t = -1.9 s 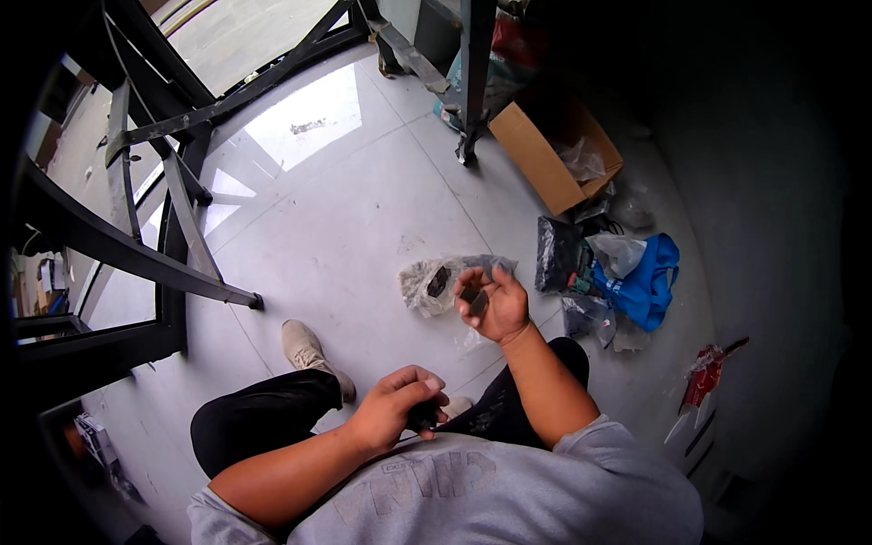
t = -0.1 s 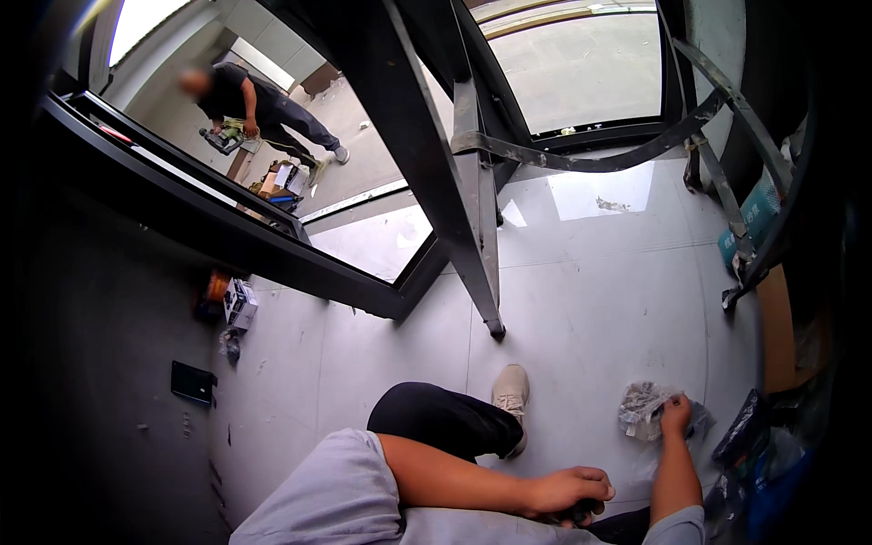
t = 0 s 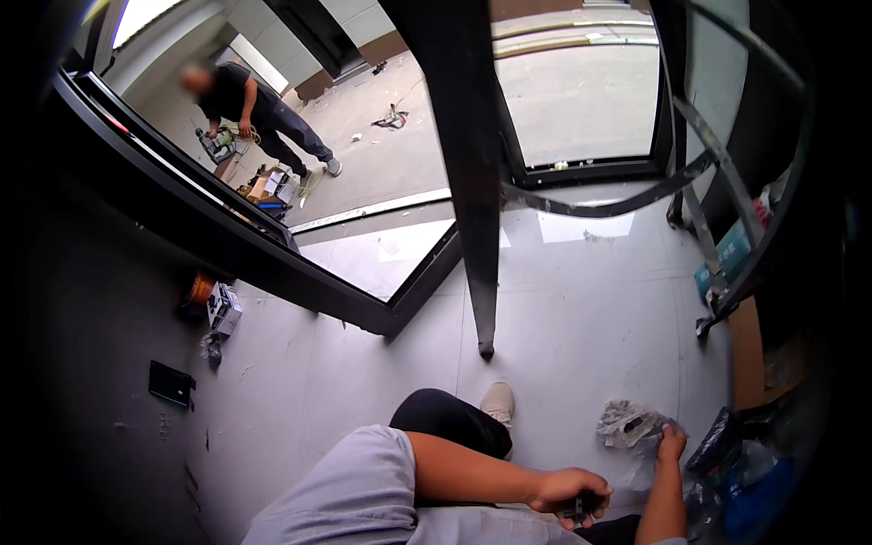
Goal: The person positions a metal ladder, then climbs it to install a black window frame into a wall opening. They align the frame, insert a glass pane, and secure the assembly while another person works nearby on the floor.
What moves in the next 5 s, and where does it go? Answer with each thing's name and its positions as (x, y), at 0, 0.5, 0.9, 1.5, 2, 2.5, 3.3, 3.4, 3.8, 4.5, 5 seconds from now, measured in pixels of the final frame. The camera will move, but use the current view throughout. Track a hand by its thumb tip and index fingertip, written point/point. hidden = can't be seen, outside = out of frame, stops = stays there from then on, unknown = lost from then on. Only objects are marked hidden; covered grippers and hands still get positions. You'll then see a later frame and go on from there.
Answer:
bunch of black plastic spacer blocks: (579, 507) (534, 534) outside outside (239, 512) (240, 514) (216, 515) (215, 513) (215, 509) (214, 522) (205, 521)
small black plastic spacer block: hidden hidden hidden outside outside outside outside outside outside outside (174, 529)
left hand: (612, 488)/(608, 501) (588, 505)/(570, 536) (458, 510)/(472, 529) (262, 528)/outside (223, 476)/(250, 502) (223, 476)/(252, 499) (199, 480)/(217, 500) (197, 479)/(217, 499) (198, 474)/(217, 498) (195, 488)/(215, 511) (195, 490)/(194, 512)
right hand: (665, 426)/(664, 430) (682, 505)/(676, 510) outside outside (251, 507)/(253, 507) (259, 524)/(268, 507) (229, 527)/(242, 518) (227, 526)/(240, 517) (230, 527)/(241, 516) (229, 539)/(240, 526) (128, 472)/(125, 451)

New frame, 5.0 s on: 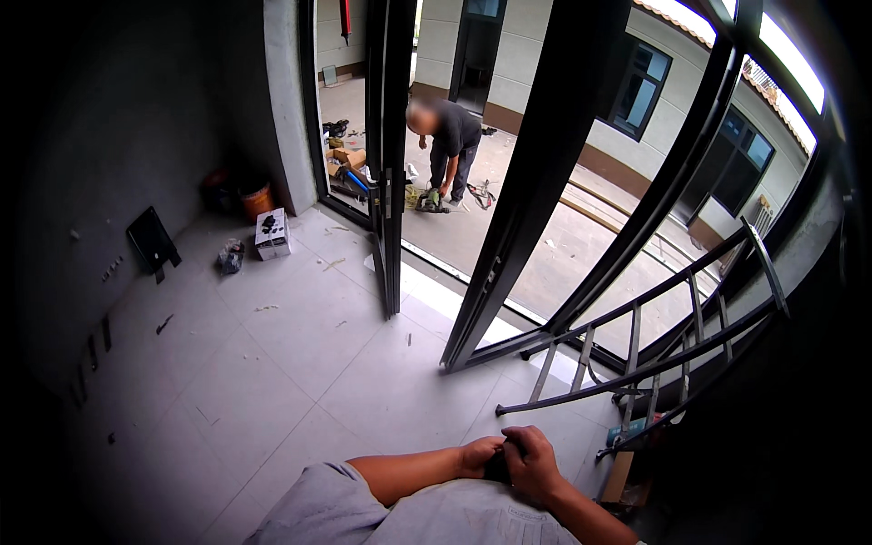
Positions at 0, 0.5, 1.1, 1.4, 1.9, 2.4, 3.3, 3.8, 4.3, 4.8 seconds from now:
bunch of black plastic spacer blocks: (496, 466) (477, 465) (451, 453) (461, 450) (497, 439) (515, 420) (503, 364) (498, 355) stops
small black plastic spacer block: (519, 468) (488, 456) (475, 447) (483, 444) (510, 436) (523, 413) hidden hidden hidden hidden
left hand: (514, 447)/(524, 456) (489, 444)/(502, 453) (464, 427)/(479, 444) (478, 430)/(490, 443) (512, 424)/(525, 431) (520, 404)/(531, 404) (517, 350)/(520, 352) (510, 338)/(513, 340) stops
right hand: (510, 444)/(508, 432) (482, 455)/(478, 444) (472, 448)/(475, 441) (484, 443)/(488, 440) (521, 430)/(522, 427) (549, 402)/(548, 396) (570, 462)/(571, 464) (560, 436)/(560, 436) (559, 441)/(558, 444) (556, 443)/(556, 445)

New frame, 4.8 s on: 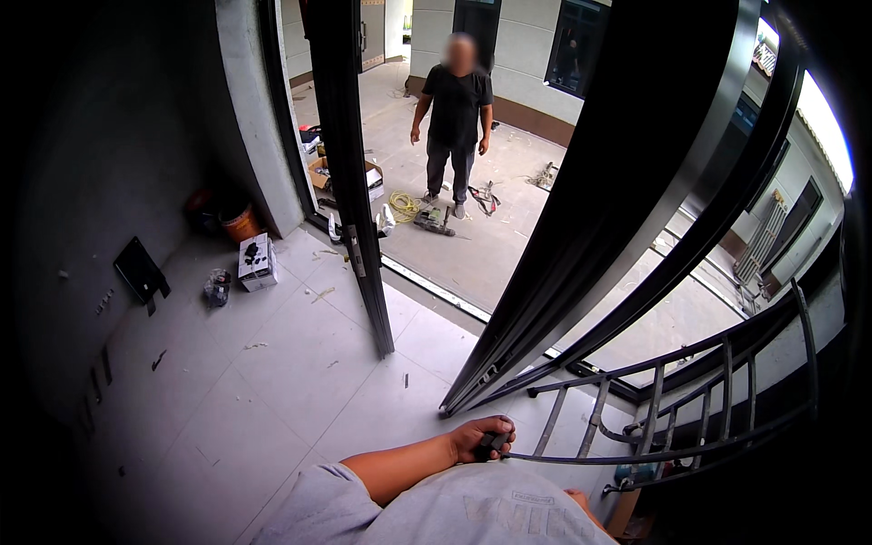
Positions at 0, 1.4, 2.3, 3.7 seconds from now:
bunch of black plastic spacer blocks: (489, 444) (489, 446) (492, 446) (480, 477)
left hand: (507, 426)/(508, 428) (506, 429)/(507, 430) (511, 427)/(512, 430) (494, 461)/(500, 462)
right hand: (562, 491)/(562, 492) (542, 472)/(542, 473) (542, 468)/(541, 469) (523, 502)/(521, 505)

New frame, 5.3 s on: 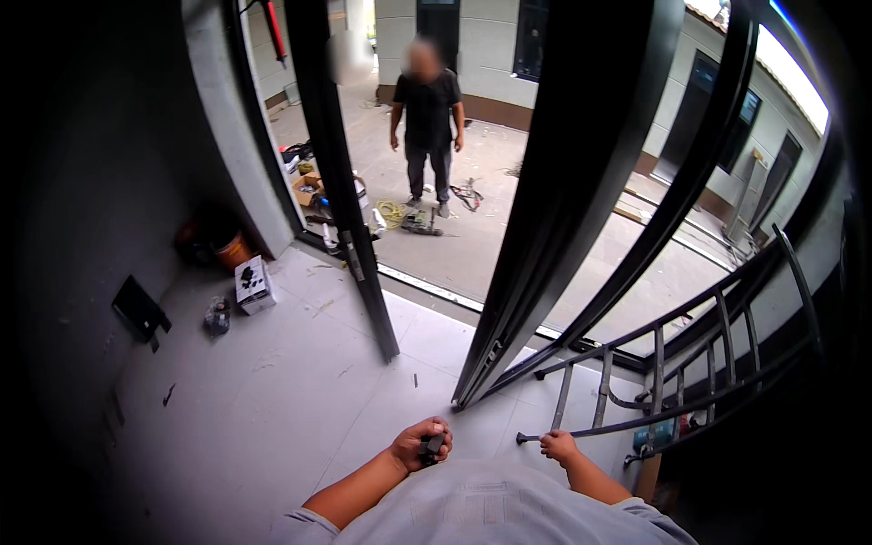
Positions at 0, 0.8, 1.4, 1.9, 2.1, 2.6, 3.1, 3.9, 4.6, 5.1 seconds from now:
bunch of black plastic spacer blocks: (429, 447) (510, 409) (574, 410) (651, 327) (682, 280) (725, 249) (716, 237) (725, 244) (772, 243) (775, 227)
left hand: (438, 428)/(441, 429) (522, 396)/(523, 399) (588, 399)/(586, 403) (658, 319)/(659, 324) (685, 272)/(688, 276) (730, 245)/(731, 245) (721, 230)/(722, 231) (729, 240)/(729, 242) (775, 243)/(776, 244) (780, 225)/(779, 230)
right hand: (544, 436)/(543, 439) (799, 325)/(813, 314) (799, 323)/(810, 322) (804, 331)/(811, 338) (786, 356)/(800, 353) (767, 361)/(775, 381) (762, 352)/(775, 344) (763, 346)/(773, 347) (754, 355)/(748, 376) (836, 202)/(836, 203)

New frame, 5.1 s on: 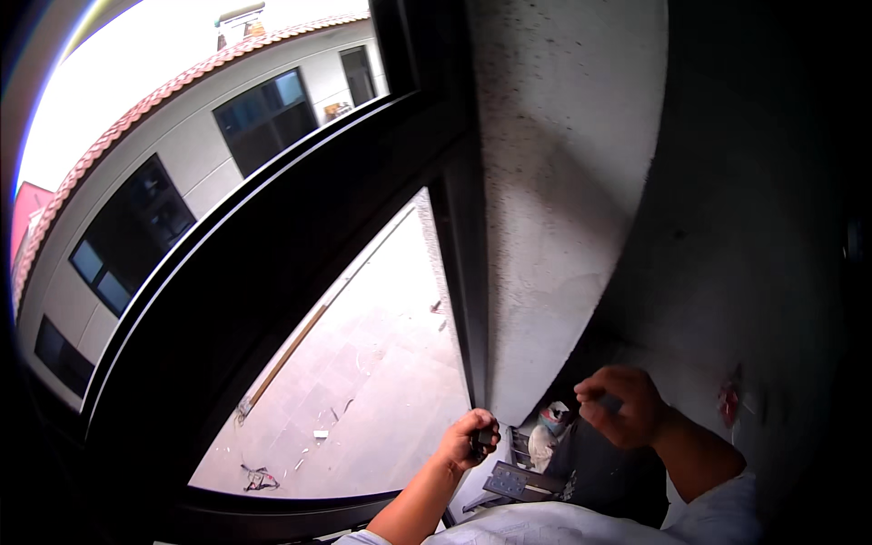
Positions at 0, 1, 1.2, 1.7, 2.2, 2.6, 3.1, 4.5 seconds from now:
bunch of black plastic spacer blocks: (481, 440) (466, 441) (454, 494) (468, 482) (465, 483) (451, 496) (416, 541) (126, 486)
left hand: (481, 418)/(485, 419) (462, 419)/(466, 423) (447, 470)/(453, 472) (459, 463)/(464, 464) (448, 468)/(454, 467) (419, 482)/(426, 483) (383, 531)/(395, 525) (118, 482)/(116, 483)
right hand: (582, 411)/(578, 392) (346, 160)/(361, 164) (272, 210)/(295, 206) (246, 225)/(265, 211) (292, 184)/(314, 189) (350, 172)/(367, 176) (352, 189)/(362, 195) (296, 221)/(324, 233)

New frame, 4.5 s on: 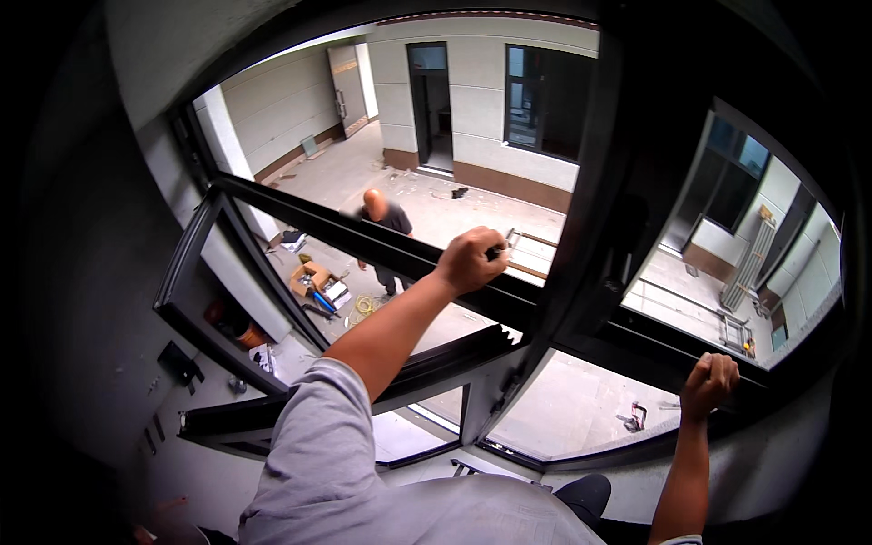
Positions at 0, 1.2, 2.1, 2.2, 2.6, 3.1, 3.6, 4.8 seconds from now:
bunch of black plastic spacer blocks: (493, 253) (495, 263) (472, 264) (473, 262) (479, 267) stops
left hand: (503, 254)/(498, 251) (503, 257)/(495, 257) (481, 249)/(480, 251) (476, 247)/(475, 249) (465, 254)/(458, 251) (459, 249)/(451, 212) (283, 268)/(276, 245) (275, 268)/(257, 243)

